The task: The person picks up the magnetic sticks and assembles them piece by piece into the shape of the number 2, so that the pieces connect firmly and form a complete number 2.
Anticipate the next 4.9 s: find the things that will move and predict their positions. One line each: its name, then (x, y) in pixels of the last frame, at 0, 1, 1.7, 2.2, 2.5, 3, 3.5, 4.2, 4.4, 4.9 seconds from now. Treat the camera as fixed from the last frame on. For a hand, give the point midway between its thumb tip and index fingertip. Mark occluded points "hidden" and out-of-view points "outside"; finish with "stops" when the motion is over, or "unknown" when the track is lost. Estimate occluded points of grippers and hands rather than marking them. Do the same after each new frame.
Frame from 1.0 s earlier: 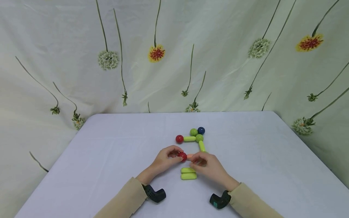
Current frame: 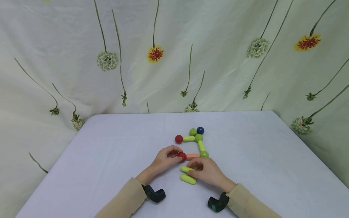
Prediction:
lime green magnetic stick: (188, 170) (188, 165) (187, 167) (183, 168) stops
right hand: (181, 169) (182, 165) (182, 165) (178, 168) (178, 169) (185, 159) (197, 137) (195, 127) stops

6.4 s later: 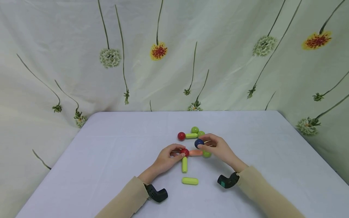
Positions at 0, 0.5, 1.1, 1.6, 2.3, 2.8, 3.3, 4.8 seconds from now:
blue magnetic ball: (199, 144) (195, 157) (190, 168) (189, 172) (188, 175) stops
left hand: (178, 151) (178, 150) (178, 150) (178, 150) (178, 151) (178, 151) (177, 150) (179, 173)
right hand: (192, 142) (187, 155) (183, 166) (182, 170) (180, 173) (180, 174) (180, 175) (190, 183)

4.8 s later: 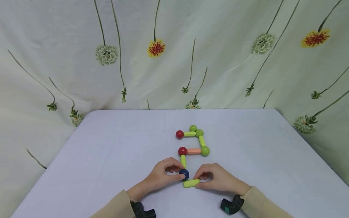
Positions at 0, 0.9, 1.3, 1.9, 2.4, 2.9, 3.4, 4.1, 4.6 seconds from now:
lime green magnetic stick: (191, 183) (199, 177) (200, 175) stops
right hand: (188, 182) (196, 176) (196, 173) (195, 172) (194, 172) (194, 170) (194, 165) (196, 160) (197, 144)

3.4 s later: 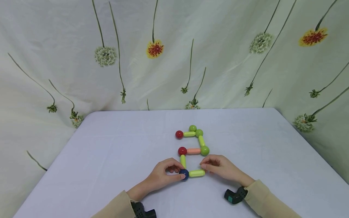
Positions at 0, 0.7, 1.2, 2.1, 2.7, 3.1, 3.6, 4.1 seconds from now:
right hand: (194, 165) (195, 160) (196, 144) (189, 125) (185, 124) (184, 125) (184, 128) (187, 125)

